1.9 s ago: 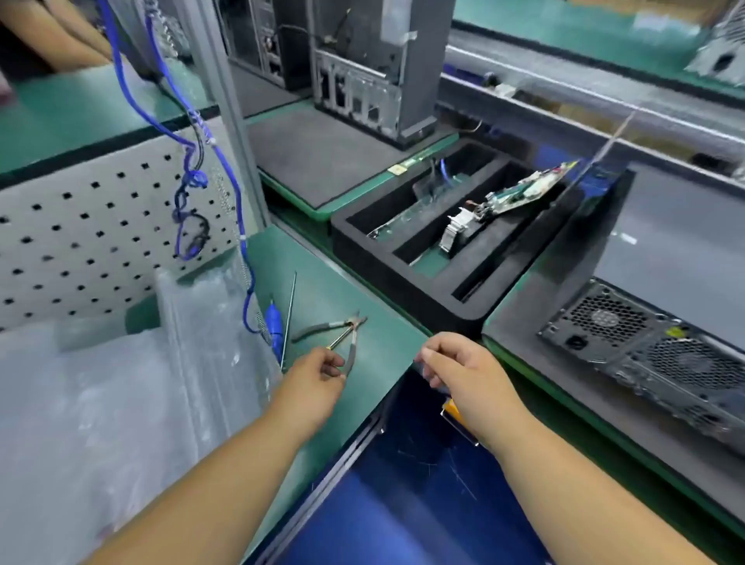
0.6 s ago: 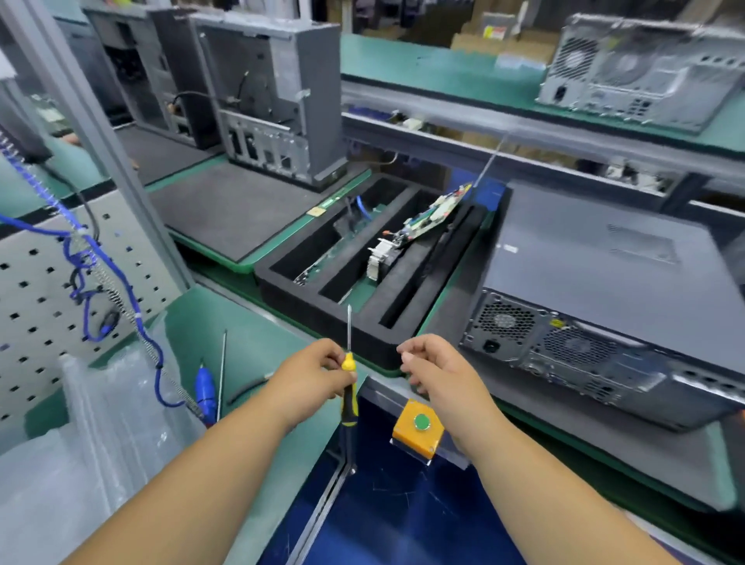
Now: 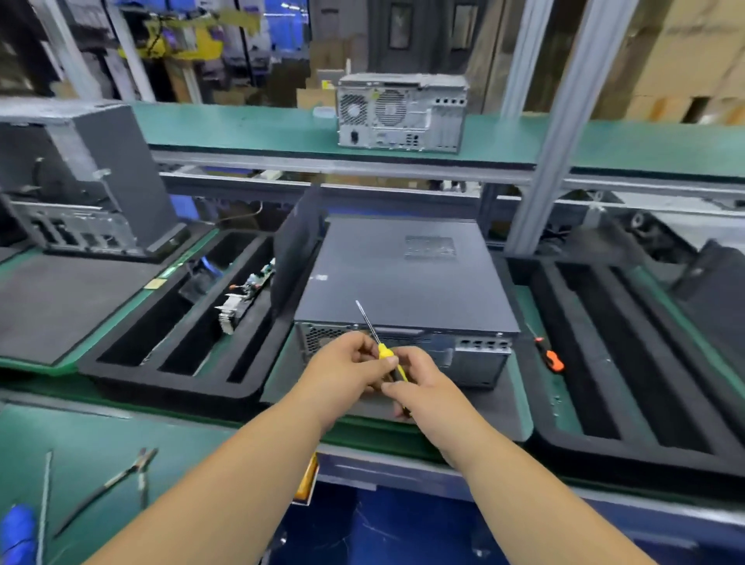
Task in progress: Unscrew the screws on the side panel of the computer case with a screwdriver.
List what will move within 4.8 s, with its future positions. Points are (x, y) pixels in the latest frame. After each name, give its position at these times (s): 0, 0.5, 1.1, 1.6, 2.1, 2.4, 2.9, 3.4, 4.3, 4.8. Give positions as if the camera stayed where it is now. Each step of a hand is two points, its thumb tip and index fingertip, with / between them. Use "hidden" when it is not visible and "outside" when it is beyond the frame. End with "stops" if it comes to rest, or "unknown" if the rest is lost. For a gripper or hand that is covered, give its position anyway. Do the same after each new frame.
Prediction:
yellow and black screwdriver: (388, 355) (492, 359) (523, 380) (522, 383) stops
left hand: (394, 363)/(384, 363) (477, 348)/(479, 352) (499, 345)/(525, 311) (504, 340)/(526, 317) (502, 340)/(526, 319) stops
right hand: (382, 385)/(379, 353) (492, 361)/(480, 352) (524, 385)/(516, 378) (525, 389)/(515, 382) (522, 387)/(508, 383) (521, 378)/(493, 381) (530, 378)/(506, 395) (510, 384)/(518, 394) (515, 377)/(495, 394) (514, 381)/(508, 391)

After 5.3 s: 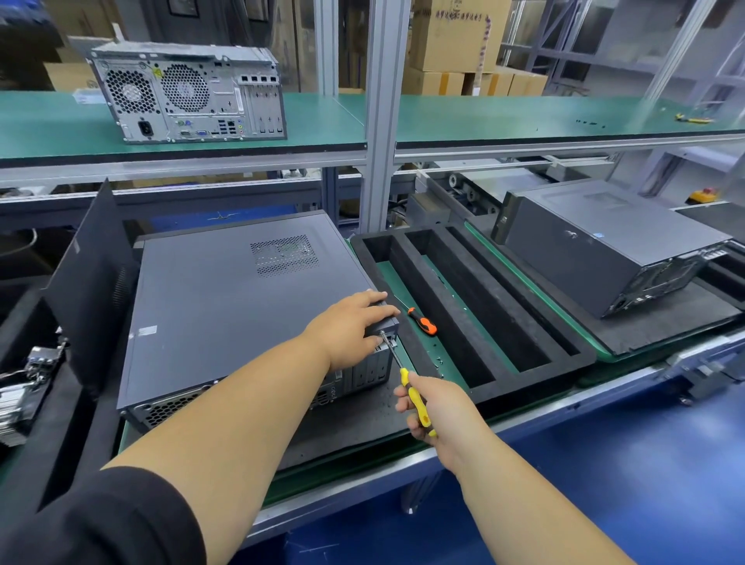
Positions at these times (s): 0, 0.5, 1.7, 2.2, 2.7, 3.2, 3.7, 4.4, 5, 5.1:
yellow and black screwdriver: (410, 388) (407, 381) (409, 385) (409, 388) (410, 385) (410, 386) (420, 381) (520, 376) (473, 355) (448, 355)
left hand: (380, 335)/(398, 306) (371, 330)/(398, 301) (362, 325)/(401, 341) (363, 324)/(402, 341) (362, 325)/(403, 341) (378, 320)/(403, 340) (388, 329)/(401, 337) (464, 356)/(461, 361) (433, 326)/(446, 334) (411, 335)/(418, 343)
right hand: (405, 375)/(394, 397) (409, 377)/(396, 395) (406, 375)/(392, 392) (404, 376)/(393, 397) (407, 375)/(397, 399) (409, 376)/(397, 394) (411, 375)/(412, 384) (515, 372)/(513, 381) (469, 354)/(466, 361) (444, 354)/(442, 361)

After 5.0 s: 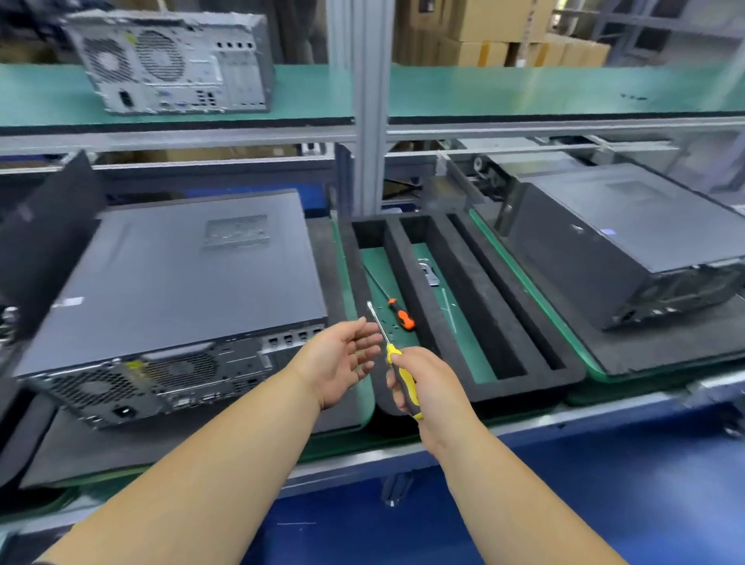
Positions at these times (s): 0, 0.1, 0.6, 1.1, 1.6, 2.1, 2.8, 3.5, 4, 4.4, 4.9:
yellow and black screwdriver: (397, 360) (363, 357) (188, 395) (123, 430) (114, 435) (112, 430) (111, 408) (81, 441) (96, 437) (94, 437) (91, 441)
small silver screw: hidden hidden hidden (113, 362) (107, 363) (112, 363) (120, 362) (97, 366) (106, 363) stops
left hand: (365, 323)/(378, 333) (335, 330)/(339, 340) (170, 363)/(174, 370) (107, 361)/(127, 367) (118, 356)/(131, 364) (120, 361)/(131, 366) (125, 368)/(124, 383) (119, 370)/(125, 372) (126, 361)/(130, 376) (122, 364)/(131, 372) (125, 367)/(124, 379)
right hand: (393, 359)/(388, 366) (359, 356)/(356, 364) (182, 388)/(179, 399) (120, 414)/(108, 433) (122, 419)/(93, 452) (108, 415)/(85, 435) (118, 411)/(97, 431) (85, 424)/(48, 452) (81, 421)/(72, 458) (73, 434)/(82, 449) (67, 424)/(68, 451)

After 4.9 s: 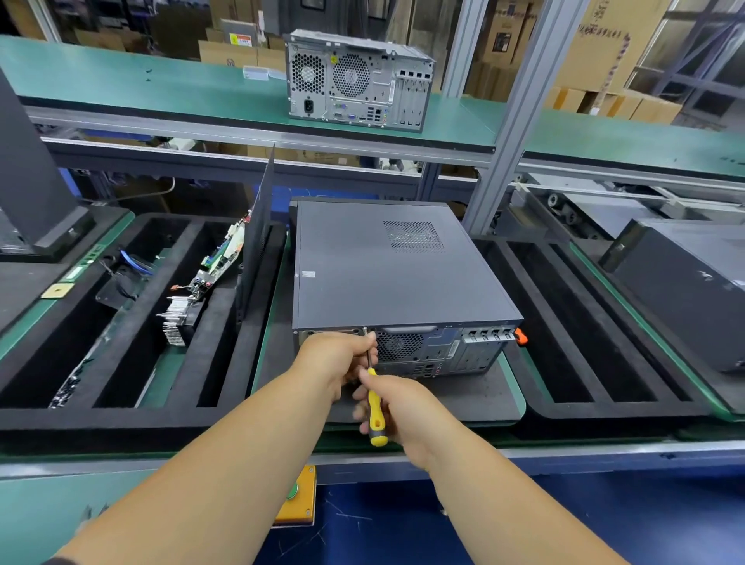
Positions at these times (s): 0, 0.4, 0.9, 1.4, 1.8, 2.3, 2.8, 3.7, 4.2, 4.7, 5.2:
left hand: (373, 335)/(377, 345) (366, 336)/(380, 342) (374, 335)/(379, 342) (368, 331)/(379, 342) (372, 337)/(376, 343) (366, 330)/(380, 340) (362, 320)/(379, 337) (363, 321)/(379, 337) (369, 328)/(377, 337) (359, 322)/(378, 337) (365, 320)/(375, 337)
right hand: (359, 373)/(351, 395) (362, 381)/(363, 390) (376, 371)/(349, 393) (367, 371)/(360, 381) (363, 368)/(359, 383) (360, 387)/(364, 391) (357, 370)/(350, 381) (366, 373)/(353, 390) (370, 374)/(361, 388) (372, 377)/(365, 381) (367, 373)/(361, 385)

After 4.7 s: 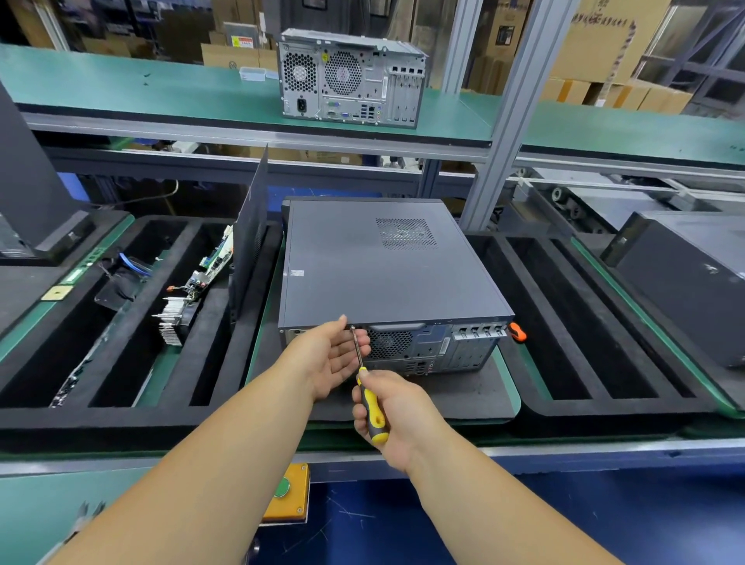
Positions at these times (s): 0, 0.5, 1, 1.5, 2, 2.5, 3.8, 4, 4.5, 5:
yellow and black screwdriver: (367, 388) (362, 387) (364, 385) (363, 386) (382, 387) (515, 336) (515, 346) (503, 346) (495, 350) (495, 350)
left hand: (346, 320)/(366, 335) (352, 318)/(363, 335) (358, 320)/(364, 334) (356, 323)/(361, 335) (354, 315)/(364, 324) (483, 322)/(494, 330) (549, 279)/(559, 274) (533, 281)/(544, 272) (471, 290)/(476, 275) (439, 299)/(438, 281)
right hand: (357, 375)/(350, 379) (351, 371)/(346, 383) (359, 371)/(343, 385) (359, 373)/(340, 384) (374, 378)/(359, 386) (483, 335)/(482, 326) (509, 348)/(516, 339) (495, 346)/(506, 340) (501, 328)/(493, 322) (485, 316)/(478, 314)

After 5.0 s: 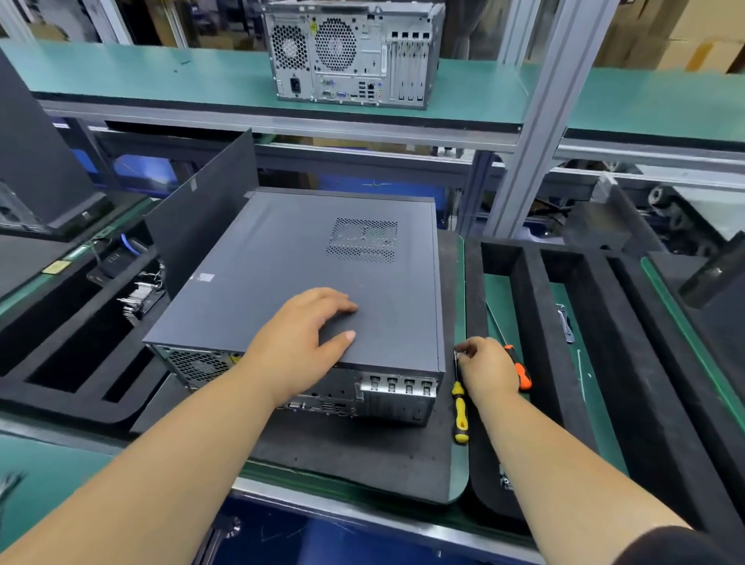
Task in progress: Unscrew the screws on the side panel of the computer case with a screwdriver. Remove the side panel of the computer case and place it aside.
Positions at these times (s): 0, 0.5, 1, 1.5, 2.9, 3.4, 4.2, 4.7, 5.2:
dark grey side panel: (319, 271) (319, 271) (319, 271) (321, 269) (332, 257) (328, 258) (326, 256) (323, 250) (318, 239)
desktop computer case: (314, 305) (314, 305) (314, 305) (308, 305) (265, 286) (228, 298) stops
left hand: (349, 332)/(357, 307) (349, 330)/(358, 306) (323, 371)/(333, 295) (257, 374)/(271, 283) (260, 327)/(266, 259) (255, 334)/(263, 264) (184, 310)/(176, 297) (173, 285)/(179, 290) (166, 254)/(171, 247)
right hand: (465, 352)/(457, 347) (511, 373)/(510, 379) (473, 333)/(469, 329) (314, 378)/(334, 287) (324, 344)/(342, 270) (318, 351)/(339, 272) (407, 344)/(432, 318) (421, 330)/(452, 324) (416, 307)/(419, 303)

